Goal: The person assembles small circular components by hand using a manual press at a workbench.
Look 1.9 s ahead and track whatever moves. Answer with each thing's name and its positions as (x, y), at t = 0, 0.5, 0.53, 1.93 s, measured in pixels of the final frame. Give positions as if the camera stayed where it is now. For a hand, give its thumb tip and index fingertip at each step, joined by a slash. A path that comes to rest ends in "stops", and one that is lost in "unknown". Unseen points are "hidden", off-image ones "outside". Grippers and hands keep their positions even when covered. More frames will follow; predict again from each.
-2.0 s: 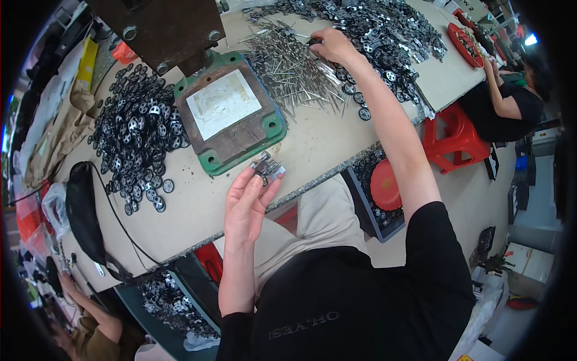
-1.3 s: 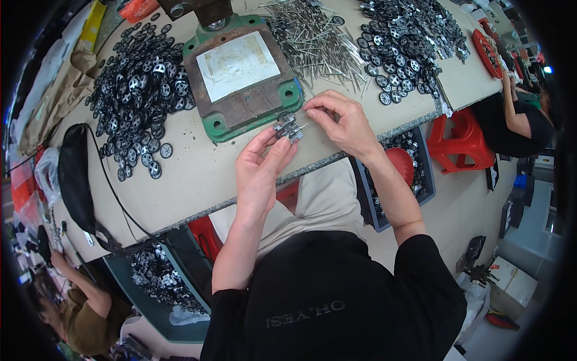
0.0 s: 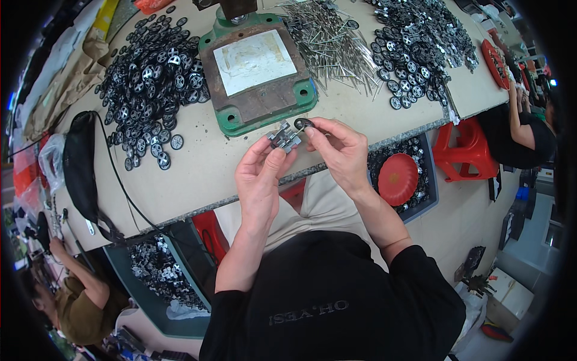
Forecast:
gray toy chassis with axle: (285, 138) (293, 146) (292, 146) (242, 43)
small black toy wheel: (303, 124) (315, 144) (315, 143) (246, 32)
left hand: (278, 152)/(273, 132) (279, 157)/(282, 139) (280, 157)/(282, 139) (241, 48)/(230, 42)
right hand: (311, 133)/(307, 121) (316, 153)/(310, 136) (316, 153)/(311, 136) unknown

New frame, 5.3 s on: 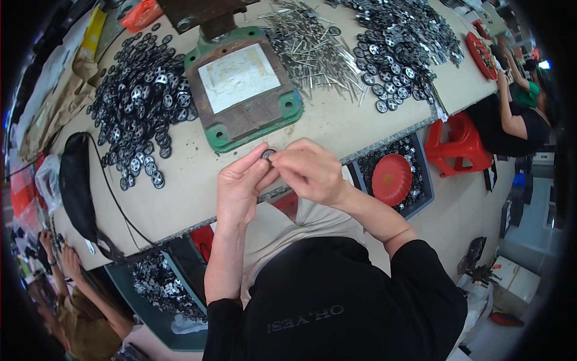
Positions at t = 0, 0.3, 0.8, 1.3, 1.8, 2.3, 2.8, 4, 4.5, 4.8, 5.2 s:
small black toy wheel: (269, 157) (278, 152) (272, 151) (271, 154) (275, 152) (281, 153) (278, 153) (276, 159) (282, 158) (285, 159) (286, 162)
thin metal axle: (290, 132) (284, 144) (283, 143) (283, 145) (287, 140) (295, 143) (293, 142) (293, 153) (295, 155) (296, 155) (294, 160)
gray toy chassis: hidden hidden hidden hidden (321, 54) (306, 124) (307, 124) (312, 137) (309, 141) (310, 140) (303, 149)
left hand: (264, 161)/(268, 144) (272, 155)/(275, 136) (266, 155)/(271, 136) (264, 156)/(269, 137) (269, 155)/(272, 136) (279, 156)/(280, 137) (276, 156)/(277, 138) (279, 166)/(274, 145) (285, 166)/(277, 146) stops
right hand: (282, 163)/(281, 159) (296, 149)/(293, 142) (356, 28)/(353, 24) (317, 11)/(329, 8) (334, 52)/(326, 61) (321, 123)/(307, 122) (322, 124)/(309, 122) (316, 150)/(313, 138) (303, 158)/(307, 149) (305, 160)/(304, 151) (302, 162)/(304, 153)

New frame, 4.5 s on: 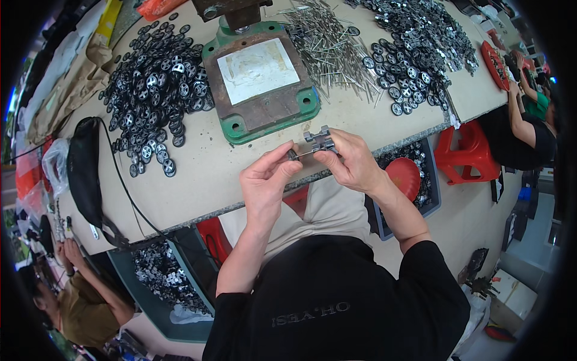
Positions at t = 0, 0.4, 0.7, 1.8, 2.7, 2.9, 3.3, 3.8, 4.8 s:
small black toy wheel: (293, 156) (296, 157) (297, 160) (295, 165) (305, 172) (304, 173) hidden hidden (258, 67)
gray toy chassis: (320, 140) (322, 139) (314, 147) (297, 151) (297, 156) (296, 155) (300, 157) (285, 133) (246, 60)
small black toy wheel: hidden hidden hidden (365, 71) (315, 142) (316, 144) (316, 154) (295, 129) (252, 51)
left hand: (295, 164)/(289, 143) (297, 164)/(291, 142) (297, 167)/(292, 146) (288, 157)/(295, 144) (301, 161)/(308, 151) (302, 161)/(308, 151) (304, 165)/(308, 156) (289, 137)/(288, 121) (254, 60)/(241, 51)
right hand: (314, 156)/(318, 147) (316, 158)/(316, 149) (313, 160)/(315, 151) (368, 71)/(368, 64) (323, 147)/(320, 136) (323, 151)/(321, 140) (323, 158)/(313, 146) (313, 137)/(308, 124) unknown

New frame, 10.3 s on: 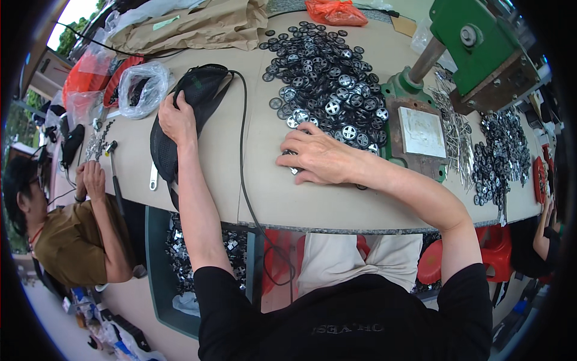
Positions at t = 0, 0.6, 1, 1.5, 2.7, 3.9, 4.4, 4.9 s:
gray toy chassis: (294, 164) (263, 173) stops
small black toy wheel: hidden hidden hidden (327, 166) (414, 221) (411, 216) stops
thin metal axle: hidden hidden hidden hidden hidden (429, 193) (429, 211) (422, 216)
left hand: (180, 92)/(173, 94) (251, 103)/(246, 96) (319, 163)/(314, 147) (333, 176)/(324, 155) (409, 220)/(416, 210) (407, 215)/(413, 201) stops
right hand: (297, 180)/(283, 161) (302, 210)/(295, 181) (376, 203)/(376, 196) (370, 201)/(370, 192) (461, 165)/(463, 159) (434, 196)/(433, 190) (432, 213)/(430, 207) (433, 215)/(431, 207)

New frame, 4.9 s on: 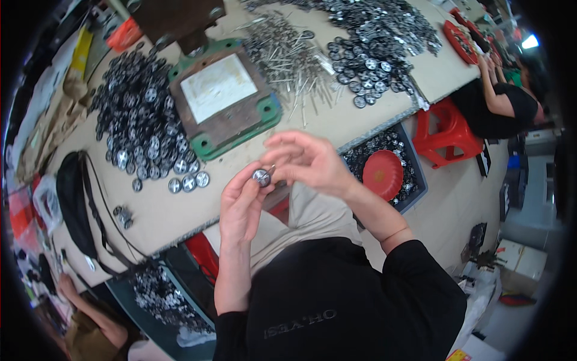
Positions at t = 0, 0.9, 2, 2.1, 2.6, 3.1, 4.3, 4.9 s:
gray toy chassis: hidden hidden (298, 138) (295, 144) (287, 145) (289, 140) (286, 146) (285, 136)
right hand: (279, 163)/(273, 156) (260, 41)/(258, 31) (299, 146)/(289, 126) (300, 144)/(293, 120) (292, 155)/(284, 129) (291, 152)/(284, 124) (289, 157)/(278, 131) (289, 149)/(278, 120)

